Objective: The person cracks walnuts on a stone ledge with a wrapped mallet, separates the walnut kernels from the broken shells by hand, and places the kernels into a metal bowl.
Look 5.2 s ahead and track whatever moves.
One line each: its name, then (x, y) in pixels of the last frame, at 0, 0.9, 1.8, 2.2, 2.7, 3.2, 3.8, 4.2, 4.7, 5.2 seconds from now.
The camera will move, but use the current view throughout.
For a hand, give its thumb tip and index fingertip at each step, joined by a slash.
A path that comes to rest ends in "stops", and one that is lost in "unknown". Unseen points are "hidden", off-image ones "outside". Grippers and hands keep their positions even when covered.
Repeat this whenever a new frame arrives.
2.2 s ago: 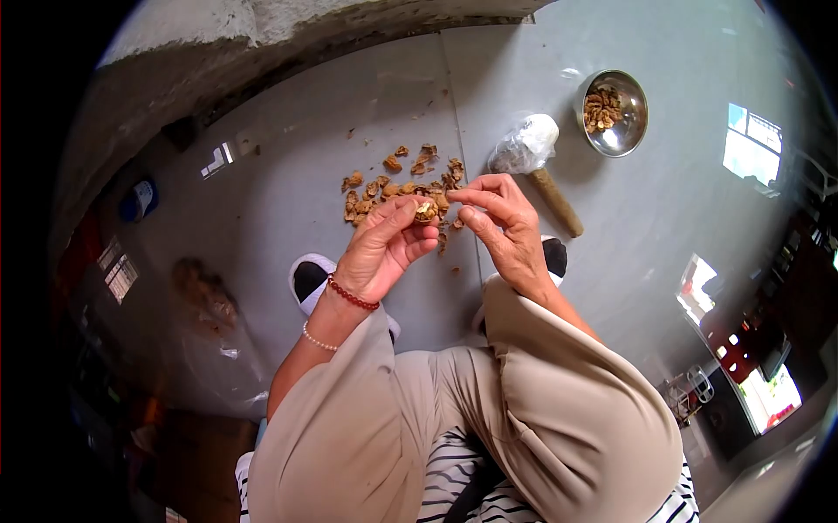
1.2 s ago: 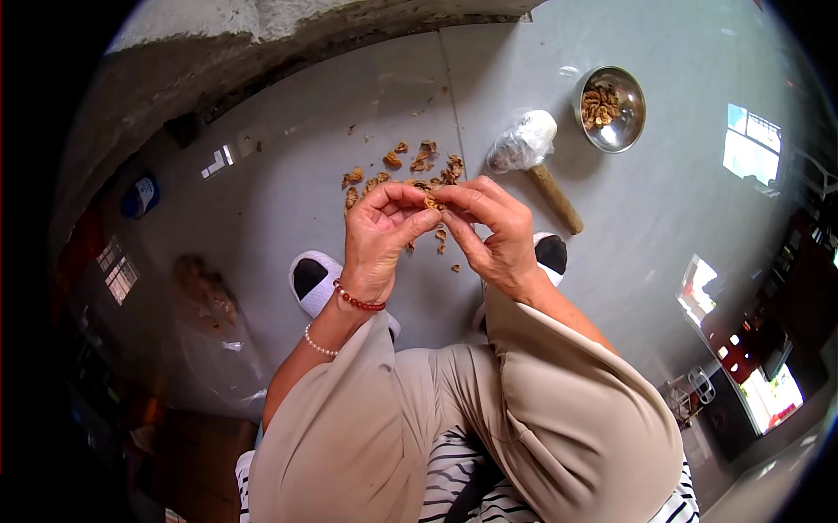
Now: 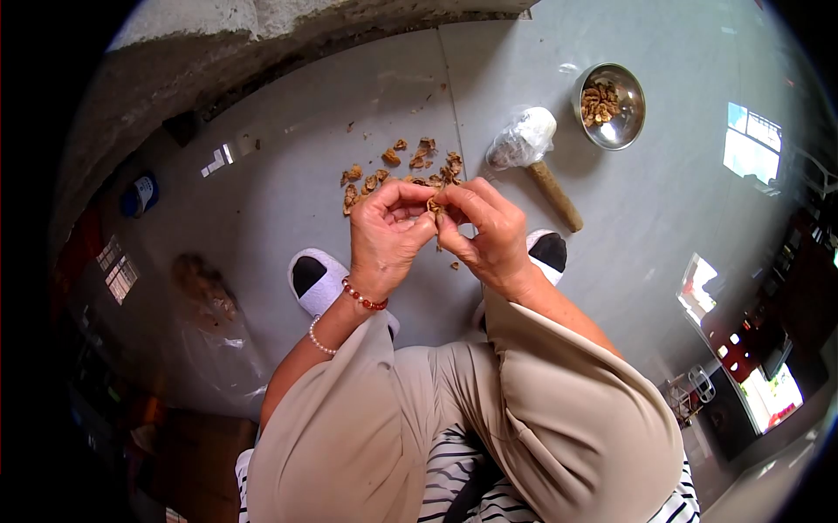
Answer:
cracked walnut piece: (433, 205) (441, 205) (437, 205) (439, 205) (447, 215) (445, 216) (445, 220) (443, 212) (434, 204) (431, 204)
right hand: (442, 216)/(444, 197) (448, 209)/(445, 197) (472, 203)/(470, 183) (618, 137)/(638, 121) (451, 225)/(452, 205) (450, 223)/(453, 208) (454, 223)/(453, 211) (448, 223)/(452, 205) (508, 192)/(518, 176) (596, 143)/(607, 127)

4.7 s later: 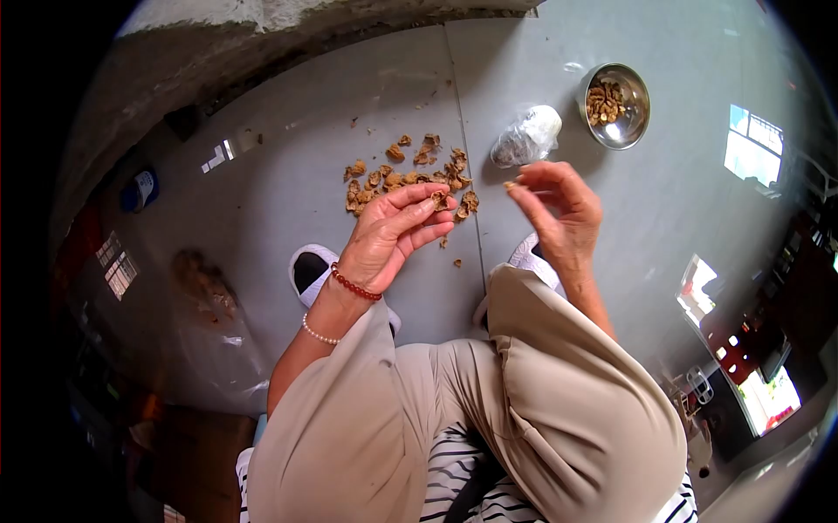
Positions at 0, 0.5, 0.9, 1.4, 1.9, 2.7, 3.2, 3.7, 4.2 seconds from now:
plastic-wrapped mallet with wooden handle: (537, 153) (537, 153) (537, 153) (537, 153) (542, 159) (550, 151) outside outside outside
left hand: (428, 200)/(444, 188) (425, 205)/(430, 192) (271, 238)/(286, 250) (215, 346)/(214, 341) (235, 321)/(229, 317) (341, 74)/(351, 48) outside outside outside
right hand: (513, 189)/(523, 173) (602, 141)/(613, 125) (555, 154)/(545, 133) (496, 154)/(472, 133) (547, 208)/(563, 183) (550, 197)/(558, 203) outside/(512, 47) outside/(497, 39) outside/(494, 19)

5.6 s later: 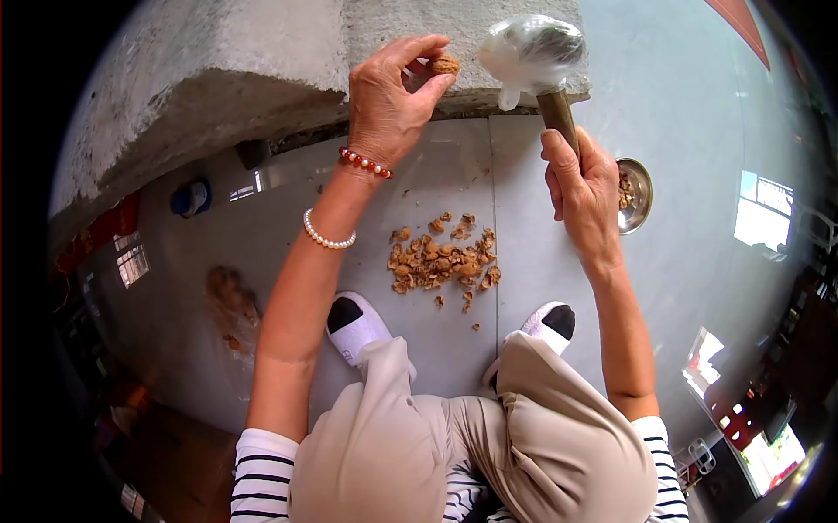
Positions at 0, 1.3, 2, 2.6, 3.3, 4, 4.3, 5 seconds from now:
plastic-wrapped mallet with wooden handle: (545, 84) (543, 85) (510, 77) (561, 152) (552, 230) stops
round brown walnut: (445, 65) (441, 59) (447, 65) (432, 71) (453, 276) stops
left hand: (451, 76)/(450, 46) (449, 73)/(449, 47) (451, 80)/(437, 62) (434, 83)/(427, 54) (446, 283)/(455, 262) (457, 291)/(460, 265) (455, 288)/(459, 270) (448, 279)/(454, 266)
right hand: (545, 132)/(554, 167) (541, 134)/(546, 170) (513, 131)/(533, 153) (549, 203)/(565, 207) (481, 283)/(488, 265) (465, 285)/(466, 267) (461, 295)/(463, 272) (468, 293)/(468, 270)

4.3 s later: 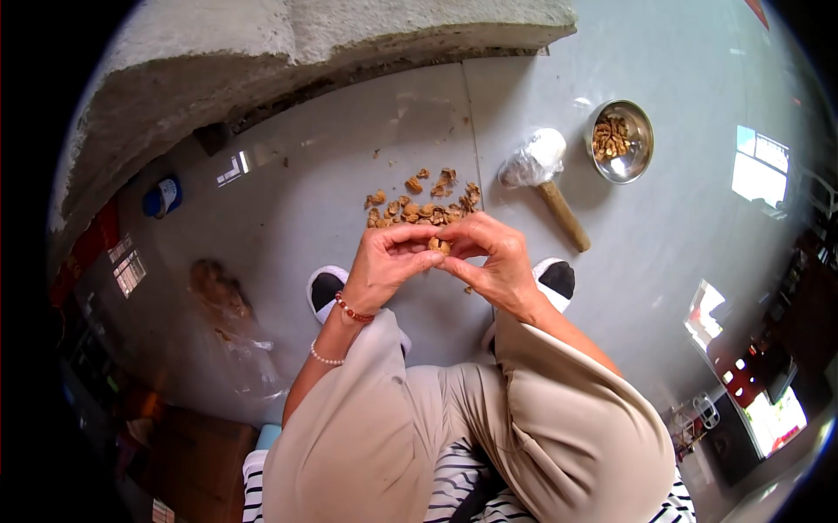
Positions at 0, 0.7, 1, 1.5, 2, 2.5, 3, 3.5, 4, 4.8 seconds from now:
left hand: (437, 253)/(440, 232) (427, 244)/(435, 228) (414, 235)/(429, 223) (413, 239)/(429, 225) (431, 244)/(438, 229) (438, 247)/(442, 237) (436, 246)/(445, 233) (439, 247)/(445, 236) (441, 248)/(446, 236) (443, 256)/(441, 254)
right hand: (444, 260)/(444, 235) (452, 257)/(450, 232) (459, 256)/(455, 227) (477, 253)/(465, 230) (450, 256)/(450, 238) (450, 253)/(449, 246) (461, 253)/(455, 254) (454, 253)/(450, 251) (452, 254)/(454, 247) (454, 260)/(450, 256)

